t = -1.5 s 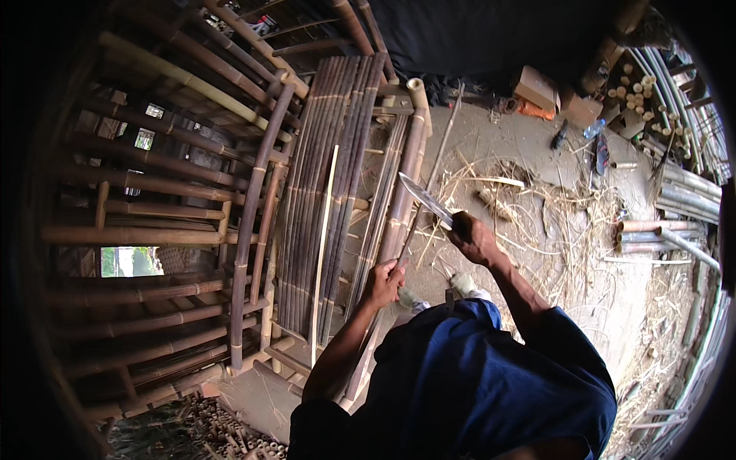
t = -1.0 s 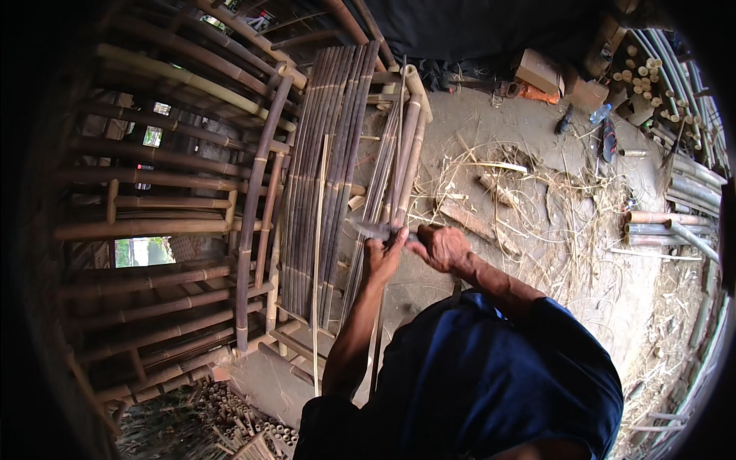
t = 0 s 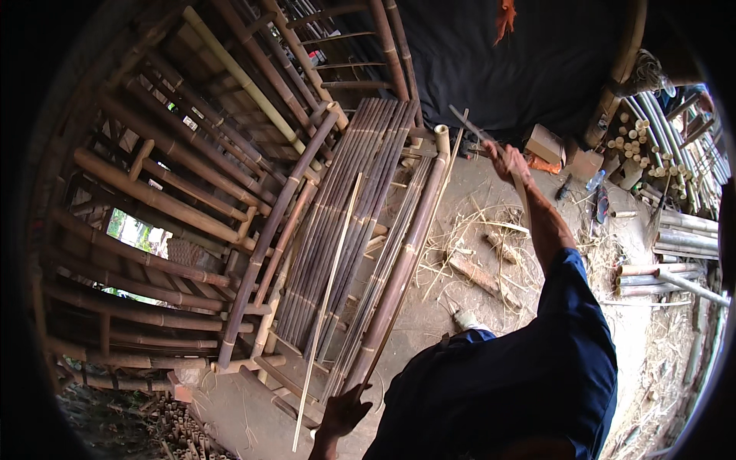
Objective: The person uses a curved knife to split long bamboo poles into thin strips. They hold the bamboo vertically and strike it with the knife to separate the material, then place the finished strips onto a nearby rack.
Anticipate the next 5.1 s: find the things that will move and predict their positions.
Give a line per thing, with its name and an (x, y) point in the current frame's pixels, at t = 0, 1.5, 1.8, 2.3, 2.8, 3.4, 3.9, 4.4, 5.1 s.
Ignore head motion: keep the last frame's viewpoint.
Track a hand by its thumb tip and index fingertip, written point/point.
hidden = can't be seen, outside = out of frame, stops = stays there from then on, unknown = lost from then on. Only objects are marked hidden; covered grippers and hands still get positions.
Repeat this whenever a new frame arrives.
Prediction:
curved knife with black handle: (481, 135) (426, 180) (453, 137) (442, 175) (413, 194) (482, 114) (384, 284) (459, 137) (398, 264)
long thin bamboo strip: (412, 274) (398, 261) (403, 249) (378, 255) (393, 255) (425, 247) (384, 250) (411, 252) (288, 272)
left hand: (373, 404)/(367, 381) (388, 374)/(370, 339) (377, 392)/(362, 358) (372, 320)/(374, 331) (399, 316)/(390, 293) (372, 403)/(367, 378) (402, 275)/(385, 253) (390, 367)/(377, 332) (289, 268)/(285, 251)
right hand: (485, 144)/(499, 156) (436, 189)/(457, 191) (460, 144)/(469, 156) (441, 177)/(449, 182) (422, 203)/(439, 219) (490, 123)/(504, 132) (399, 296)/(413, 282) (466, 149)/(479, 159) (387, 278)/(389, 290)

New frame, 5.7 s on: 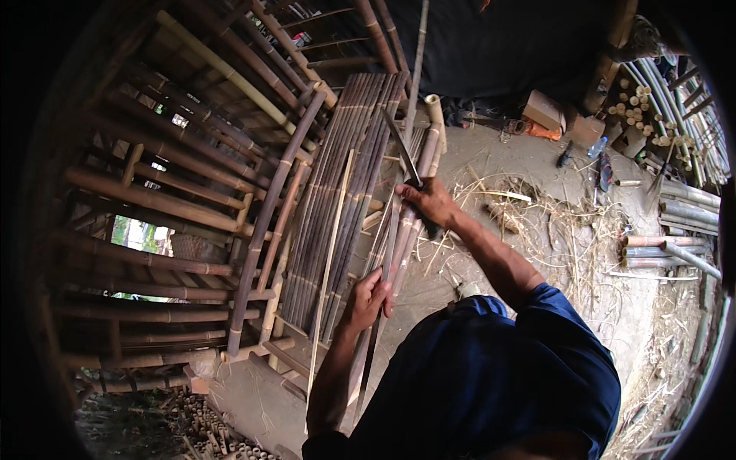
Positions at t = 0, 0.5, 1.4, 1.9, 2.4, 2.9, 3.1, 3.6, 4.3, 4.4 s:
curved knife with black handle: (411, 168) (411, 186) (469, 89) (421, 164) (401, 198) (417, 155) (442, 120) (510, 221) (458, 160) (463, 161)
long thin bamboo strip: (396, 213) (389, 240) (427, 199) (412, 193) (388, 212) (388, 220) (396, 229) (388, 250) (423, 217) (426, 218)
left hand: (386, 282)/(393, 266) (395, 284)/(391, 259) (380, 375)/(375, 348) (387, 255)/(391, 238) (388, 242)/(388, 229) (379, 305)/(377, 294) (374, 321)/(374, 313) (373, 324)/(379, 320) (361, 364)/(363, 371) (369, 348)/(372, 360)
right hand: (399, 184)/(406, 200) (416, 196)/(437, 202) (469, 106)/(480, 117) (407, 177)/(411, 187) (411, 194)/(434, 194) (432, 159)/(454, 159) (452, 129)/(471, 143) (498, 219)/(505, 217) (443, 153)/(449, 166) (446, 155)/(458, 167)

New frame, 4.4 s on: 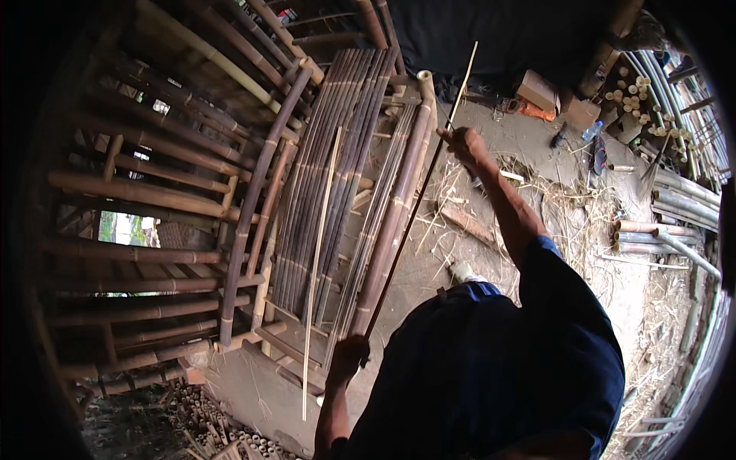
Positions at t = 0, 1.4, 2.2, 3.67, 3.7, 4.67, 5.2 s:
curved knife with black handle: (455, 140) (480, 102) (399, 138) (413, 193) (424, 184) (421, 203) (407, 210)
long thin bamboo strip: (419, 201) (441, 190) (375, 196) (399, 220) (408, 212) (403, 227) (395, 236)
left hand: (365, 339)/(368, 351) (376, 365)/(368, 345) (379, 228)/(385, 226) (356, 291)/(360, 287) (346, 306)/(348, 301) (379, 285)/(380, 289) (365, 324)/(366, 331)
right hand: (438, 134)/(450, 146) (474, 101)/(466, 125) (414, 164)/(429, 148) (398, 202)/(404, 215) (406, 186)/(411, 201) (423, 210)/(441, 208) (418, 210)/(436, 205)

